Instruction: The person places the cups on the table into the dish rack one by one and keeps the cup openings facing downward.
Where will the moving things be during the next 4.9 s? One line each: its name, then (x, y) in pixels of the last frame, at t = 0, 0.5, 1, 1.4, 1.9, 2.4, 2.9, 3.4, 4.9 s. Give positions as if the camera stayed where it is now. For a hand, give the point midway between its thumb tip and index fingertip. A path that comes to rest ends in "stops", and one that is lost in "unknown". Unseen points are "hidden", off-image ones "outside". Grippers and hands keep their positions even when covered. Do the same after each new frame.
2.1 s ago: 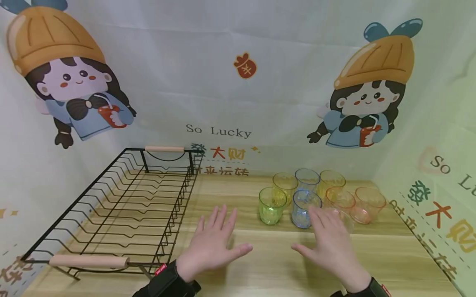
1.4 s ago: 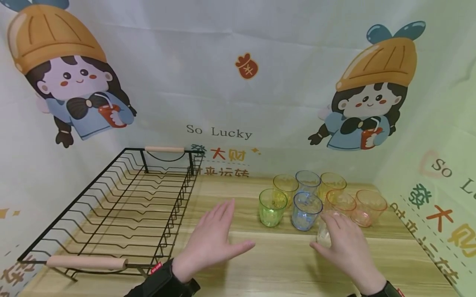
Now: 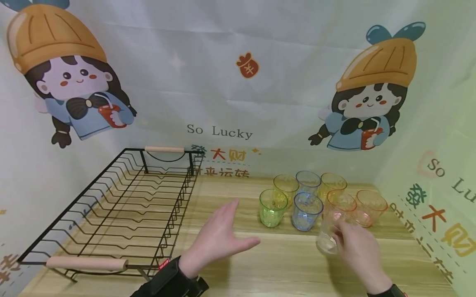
clear colorless cup: (332, 230) (336, 214) (316, 204) (306, 200) (298, 196) (289, 192) (281, 194) (277, 195) (275, 191)
left hand: (241, 212) (241, 211) (249, 203) (252, 202) (254, 201) (256, 195) (258, 193) (258, 191) (258, 185)
right hand: (322, 228) (328, 216) (314, 207) (305, 203) (299, 199) (291, 196) (285, 198) (282, 200) (281, 198)

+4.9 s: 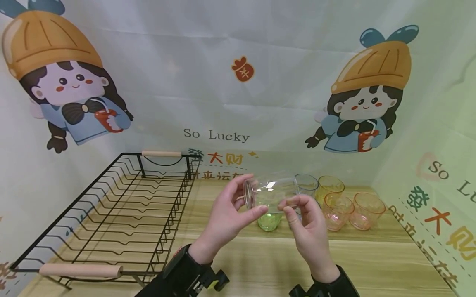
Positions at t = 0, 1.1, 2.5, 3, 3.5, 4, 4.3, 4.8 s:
clear colorless cup: (271, 195) (263, 182) (215, 166) (198, 163) (181, 159) (170, 157) (162, 155) (148, 148)
left hand: (253, 188) (246, 179) (204, 160) (189, 156) (175, 151) (166, 148) (160, 147) (147, 137)
right hand: (277, 201) (280, 198) (287, 202) (293, 205) (300, 207) stops

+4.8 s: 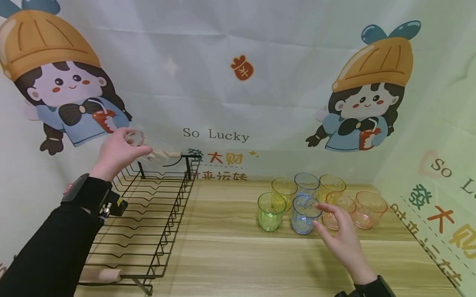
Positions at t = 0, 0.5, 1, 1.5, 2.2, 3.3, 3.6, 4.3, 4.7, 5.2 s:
clear colorless cup: (147, 148) (136, 149) (133, 158) (131, 165) (131, 168) (132, 168) (132, 169) stops
left hand: (146, 138) (136, 137) (133, 148) (131, 159) (130, 164) (131, 166) (132, 167) (133, 159) (137, 147) (154, 149)

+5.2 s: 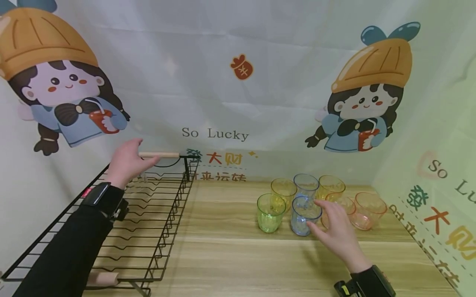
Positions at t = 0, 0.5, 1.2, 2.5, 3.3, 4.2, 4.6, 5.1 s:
translucent blue cup: (304, 215) (304, 215) (304, 215) (304, 215) (305, 216) (309, 208) (308, 202) (303, 196)
left hand: (152, 149) (170, 158) (192, 173) (215, 187) (227, 190) (232, 189) (234, 191) (237, 192)
right hand: (300, 208) (299, 206) (296, 207) (290, 211) (294, 215) (302, 209) (302, 204) (299, 200)

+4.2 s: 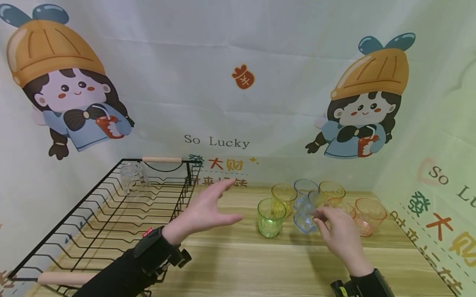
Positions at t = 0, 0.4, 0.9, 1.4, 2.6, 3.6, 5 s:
translucent blue cup: (309, 213) (308, 207) (302, 201) (297, 198) (273, 198) (268, 197) (261, 193)
left hand: (233, 193) (235, 195) (238, 195) (238, 197) (247, 199) (248, 196) (243, 190)
right hand: (302, 213) (302, 208) (299, 205) (295, 205) (277, 205) (274, 207) (269, 203)

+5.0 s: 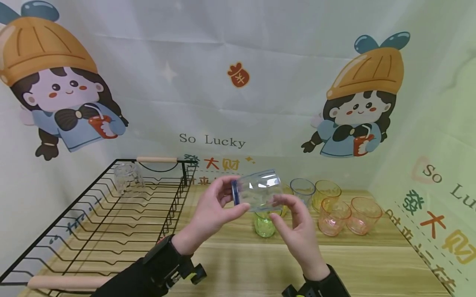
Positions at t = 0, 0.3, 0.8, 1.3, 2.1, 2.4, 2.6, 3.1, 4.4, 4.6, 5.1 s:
translucent blue cup: (257, 191) (256, 189) (248, 183) (241, 177) (225, 169) (217, 165) (213, 164) (202, 159) (185, 155) (183, 155) (180, 154)
left hand: (239, 189) (237, 187) (230, 181) (223, 176) (207, 168) (200, 164) (197, 163) (188, 158) (171, 151) (170, 151) (167, 150)
right hand: (265, 202) (268, 201) (271, 202) (276, 201) (288, 202) (291, 202) (293, 203) (298, 202) (306, 204) stops

